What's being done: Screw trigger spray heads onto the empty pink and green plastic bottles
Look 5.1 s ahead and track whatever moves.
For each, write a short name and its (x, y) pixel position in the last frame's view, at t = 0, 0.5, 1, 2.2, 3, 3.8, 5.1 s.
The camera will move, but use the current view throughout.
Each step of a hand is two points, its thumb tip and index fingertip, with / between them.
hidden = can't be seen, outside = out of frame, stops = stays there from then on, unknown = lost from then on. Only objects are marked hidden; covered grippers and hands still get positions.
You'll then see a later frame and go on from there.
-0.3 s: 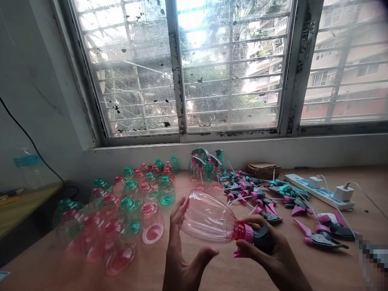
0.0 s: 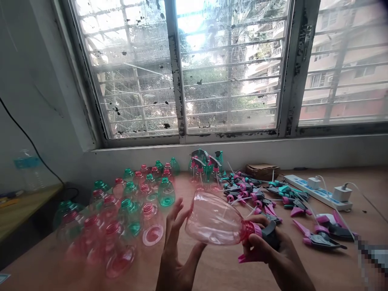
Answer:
pink and grey trigger spray head: (264, 236) (267, 237) (265, 238) (265, 238) (263, 245) (270, 242) (269, 239)
left hand: (207, 238)/(191, 209) (208, 240)/(191, 206) (208, 242)/(189, 206) (202, 237)/(189, 208) (207, 242)/(185, 207) (213, 250)/(189, 210) (201, 237)/(189, 206)
right hand: (246, 233)/(243, 226) (248, 235)/(246, 226) (244, 238)/(244, 228) (246, 240)/(244, 227) (241, 250)/(243, 230) (247, 244)/(247, 230) (246, 240)/(246, 227)

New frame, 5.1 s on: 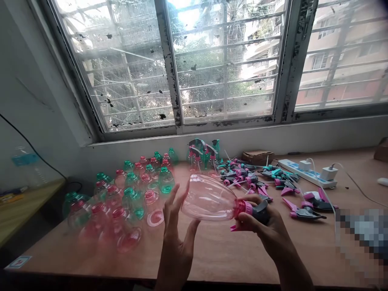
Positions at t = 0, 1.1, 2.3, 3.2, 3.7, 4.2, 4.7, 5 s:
left hand: (197, 214)/(185, 189) (208, 227)/(185, 191) (196, 212)/(183, 188) (206, 221)/(186, 191) (203, 218)/(187, 194) (203, 215)/(186, 189) (198, 217)/(186, 194) (202, 218)/(183, 190)
right hand: (236, 214)/(237, 204) (236, 215)/(237, 205) (231, 219)/(234, 206) (233, 220)/(237, 207) (236, 218)/(239, 205) (236, 218)/(239, 205) (238, 222)/(241, 208) (232, 223)/(237, 208)

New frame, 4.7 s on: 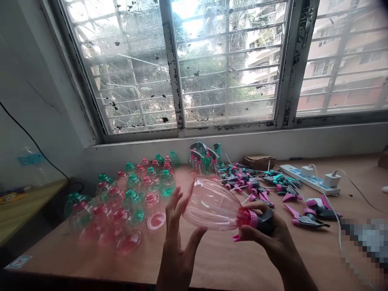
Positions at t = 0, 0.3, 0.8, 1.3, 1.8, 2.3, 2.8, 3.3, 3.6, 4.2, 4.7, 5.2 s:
pink and grey trigger spray head: (261, 221) (256, 224) (254, 223) (258, 220) (259, 216) (260, 216) (261, 218) (263, 221) (261, 220) (261, 217) (260, 218) (252, 220)
right hand: (239, 227)/(242, 213) (233, 228)/(238, 213) (233, 228)/(237, 212) (239, 223)/(241, 209) (239, 219)/(241, 208) (239, 218)/(240, 208) (240, 220)/(240, 212) (241, 220)/(242, 215) (239, 219)/(242, 213) (238, 218)/(243, 208) (236, 220)/(240, 209) (230, 224)/(237, 212)

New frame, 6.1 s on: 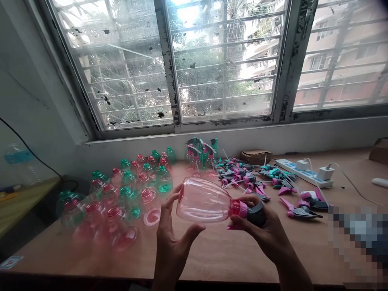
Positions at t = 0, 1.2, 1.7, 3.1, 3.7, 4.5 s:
left hand: (201, 216)/(182, 193) (196, 209)/(181, 190) (193, 213)/(178, 195) (199, 221)/(183, 191) (196, 219)/(182, 192) (196, 213)/(181, 195)

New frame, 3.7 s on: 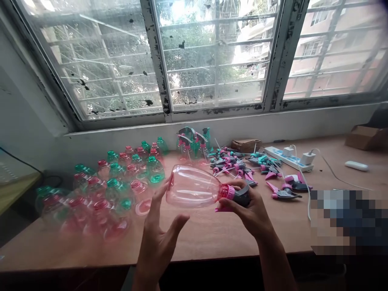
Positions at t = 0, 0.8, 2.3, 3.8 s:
pink plastic bottle: (193, 187) (190, 188) (191, 185) (183, 200)
pink and grey trigger spray head: (238, 196) (237, 196) (235, 198) (232, 207)
left hand: (184, 208)/(170, 182) (185, 202)/(169, 185) (192, 197)/(173, 176) (170, 208)/(161, 184)
right hand: (218, 200)/(224, 189) (217, 202)/(222, 190) (220, 203)/(224, 193) (211, 214)/(216, 205)

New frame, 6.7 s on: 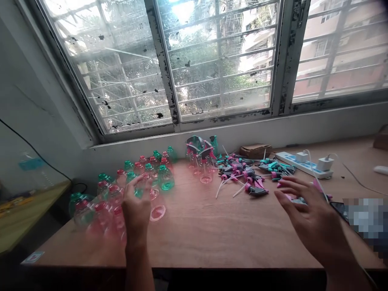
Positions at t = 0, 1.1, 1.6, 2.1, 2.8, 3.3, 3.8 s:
pink plastic bottle: (155, 203) (204, 194) (198, 193) (176, 197) (180, 203) (188, 204) (195, 202)
pink and grey trigger spray head: (257, 191) (248, 194) (232, 210) (276, 178) (262, 181) (237, 202) (239, 208)
left hand: (152, 179)/(146, 176) (204, 197)/(189, 187) (202, 197)/(191, 187) (172, 200)/(164, 186) (188, 210)/(169, 185) (196, 214)/(167, 181) (191, 217)/(175, 187)
right hand: (276, 195)/(275, 185) (247, 203)/(248, 190) (243, 215)/(239, 195) (294, 188)/(269, 177) (276, 182)/(248, 193) (225, 206)/(221, 191) (219, 214)/(223, 206)

